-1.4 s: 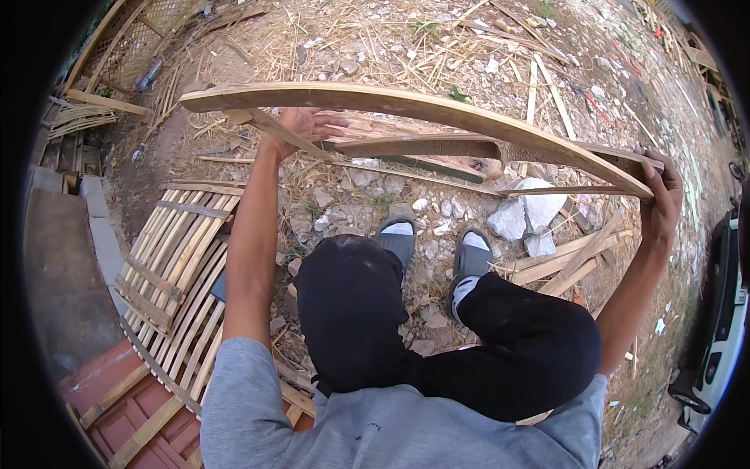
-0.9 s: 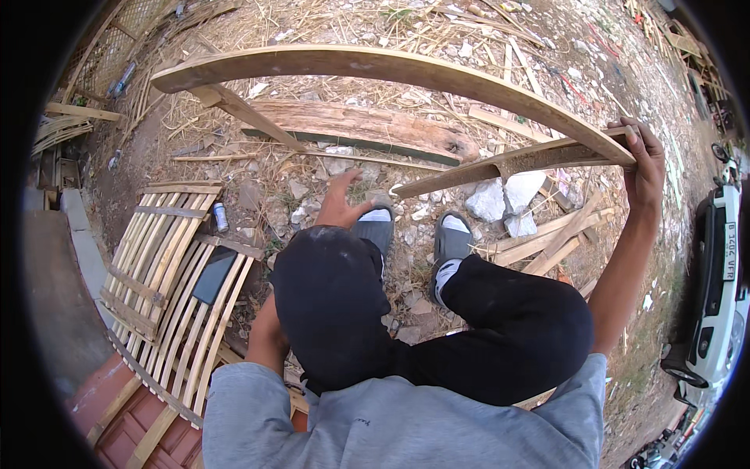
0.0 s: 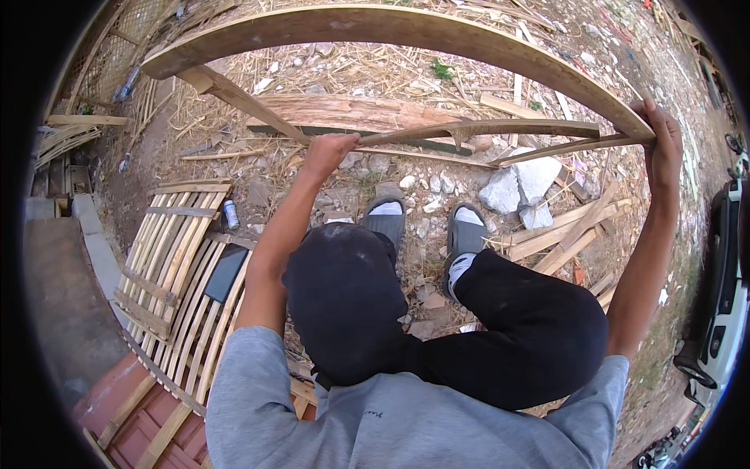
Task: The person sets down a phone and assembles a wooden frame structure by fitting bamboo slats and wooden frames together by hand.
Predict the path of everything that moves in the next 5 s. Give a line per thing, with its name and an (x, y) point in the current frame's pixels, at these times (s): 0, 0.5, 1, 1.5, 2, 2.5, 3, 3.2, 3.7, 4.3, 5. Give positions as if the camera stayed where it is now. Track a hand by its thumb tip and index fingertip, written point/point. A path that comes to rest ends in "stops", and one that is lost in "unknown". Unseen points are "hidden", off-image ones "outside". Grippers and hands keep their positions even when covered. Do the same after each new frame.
rectangular wooden frame: (404, 26) (413, 45) (408, 54) (468, 45) (495, 23) (483, 18) (462, 15) (450, 12) (448, 6) (437, 2) outside
bamboo slat: (457, 129) (456, 133) (438, 116) (385, 170) (421, 169) (435, 176) (379, 157) (372, 155) (428, 101) (488, 81) (524, 118)
left hand: (355, 145)/(357, 137) (347, 147)/(349, 139) (345, 146)/(346, 138) (311, 219)/(310, 211) (338, 219)/(338, 210) (347, 221)/(345, 213) (339, 234)/(338, 226) (334, 242)/(332, 233) (379, 198)/(377, 191) (463, 166)/(458, 155) (460, 179)/(461, 168)
right hand: (647, 99)/(626, 102) (690, 130)/(654, 98) (660, 158)/(616, 119) (642, 136)/(593, 104) (637, 115)/(592, 88) (633, 113)/(587, 84) (609, 104)/(579, 93) (576, 102)/(564, 97) (562, 101)/(560, 109) (565, 105)/(562, 111) (566, 105)/(567, 111)

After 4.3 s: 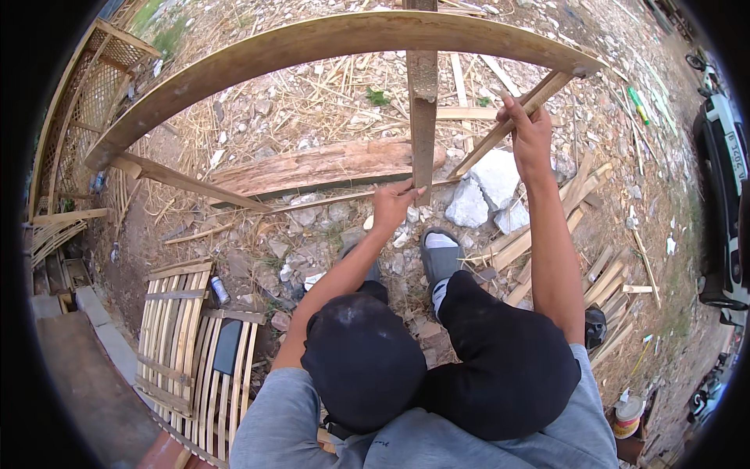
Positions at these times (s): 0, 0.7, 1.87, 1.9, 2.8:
bamboo slat: (423, 94) (471, 120) (410, 112) (408, 112) (434, 136)
left hand: (421, 191)/(415, 180) (422, 205)/(420, 192) (389, 199)/(382, 189) (389, 199)/(382, 190) (380, 207)/(378, 195)

